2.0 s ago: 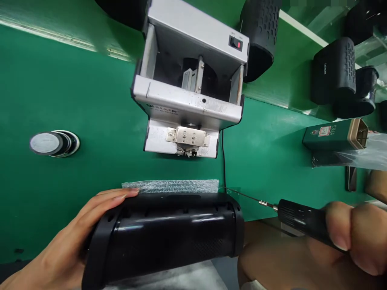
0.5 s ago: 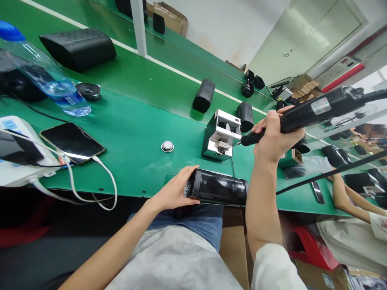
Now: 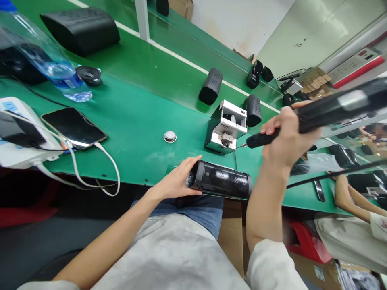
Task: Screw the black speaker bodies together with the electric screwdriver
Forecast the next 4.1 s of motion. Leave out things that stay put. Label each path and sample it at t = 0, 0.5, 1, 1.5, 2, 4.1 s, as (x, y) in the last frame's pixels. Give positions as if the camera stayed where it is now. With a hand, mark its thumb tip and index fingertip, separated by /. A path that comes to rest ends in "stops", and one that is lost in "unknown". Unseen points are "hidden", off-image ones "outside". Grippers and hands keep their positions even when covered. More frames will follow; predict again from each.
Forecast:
black electric screwdriver: (314, 115) (286, 149) (249, 193) (251, 193) (347, 140) (291, 203)
black speaker body: (219, 180) (217, 183) (216, 185) (210, 181) (222, 180) (219, 181)
left hand: (201, 192)/(203, 156) (203, 197)/(203, 154) (207, 198)/(206, 156) (204, 198)/(205, 158) (199, 193)/(203, 154) (202, 195)/(205, 154)

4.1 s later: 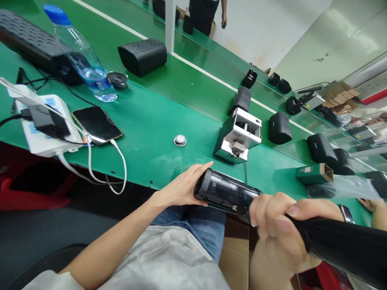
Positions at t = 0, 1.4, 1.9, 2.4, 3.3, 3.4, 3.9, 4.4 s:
black electric screwdriver: (327, 238) (339, 111) (380, 139) outside outside outside (349, 129) (376, 133)
right hand: (271, 210)/(291, 217) (308, 99)/(314, 108) (330, 123)/(344, 127) outside (300, 215)/(329, 226) (312, 221)/(341, 228) (311, 114)/(322, 117) (326, 122)/(339, 124)

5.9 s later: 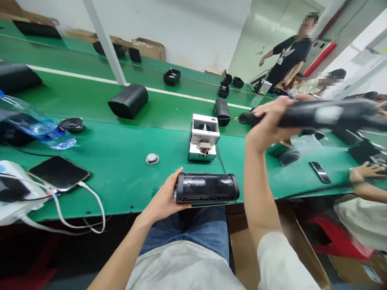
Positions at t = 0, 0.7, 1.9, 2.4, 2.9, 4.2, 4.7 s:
black electric screwdriver: (308, 115) (241, 99) (251, 115) (323, 203) (336, 200) hidden (276, 180)
right hand: (283, 97)/(283, 99) (218, 100)/(227, 102) (231, 107)/(240, 106) (331, 178)/(349, 208) (298, 182)/(321, 181) unknown

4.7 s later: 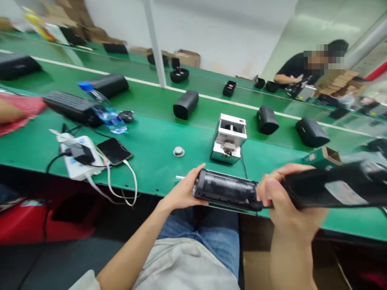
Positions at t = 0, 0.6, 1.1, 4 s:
black electric screwdriver: (320, 187) (319, 193) outside (365, 146)
black speaker body: (227, 191) (224, 189) (200, 149) (231, 108)
black speaker body: (186, 104) (186, 104) (186, 104) (226, 190)
left hand: (206, 203)/(203, 163) (204, 203)/(203, 161) (181, 161)/(170, 137) (204, 202)/(209, 168)
right hand: (268, 176)/(283, 173) (268, 185)/(277, 184) outside (370, 122)/outside

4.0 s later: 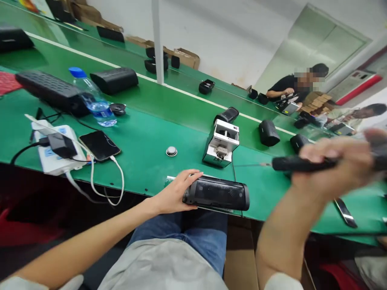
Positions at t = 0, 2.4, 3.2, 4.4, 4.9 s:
black electric screwdriver: (336, 163) (214, 131) (271, 111) (239, 131) (241, 131)
black speaker body: (216, 193) (209, 190) (215, 190) (213, 189) (212, 188)
right hand: (340, 143)/(369, 134) (197, 130)/(211, 125) (247, 107)/(254, 111) (218, 132)/(226, 132) (216, 135)/(225, 135)

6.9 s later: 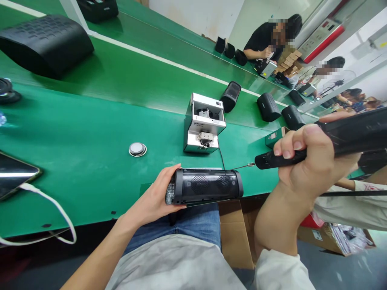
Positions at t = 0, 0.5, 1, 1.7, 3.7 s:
black electric screwdriver: (333, 139) (296, 149) (293, 143) (283, 78) (309, 146)
black speaker body: (206, 186) (206, 185) (207, 184) (205, 186) (196, 184)
left hand: (183, 201)/(182, 166) (184, 202)/(182, 166) (184, 203)/(182, 165) (184, 203)/(182, 165) (178, 189)/(177, 162)
right hand: (304, 128)/(324, 121) (261, 143)/(278, 142) (258, 140)/(273, 138) (248, 63)/(260, 77) (284, 137)/(282, 143)

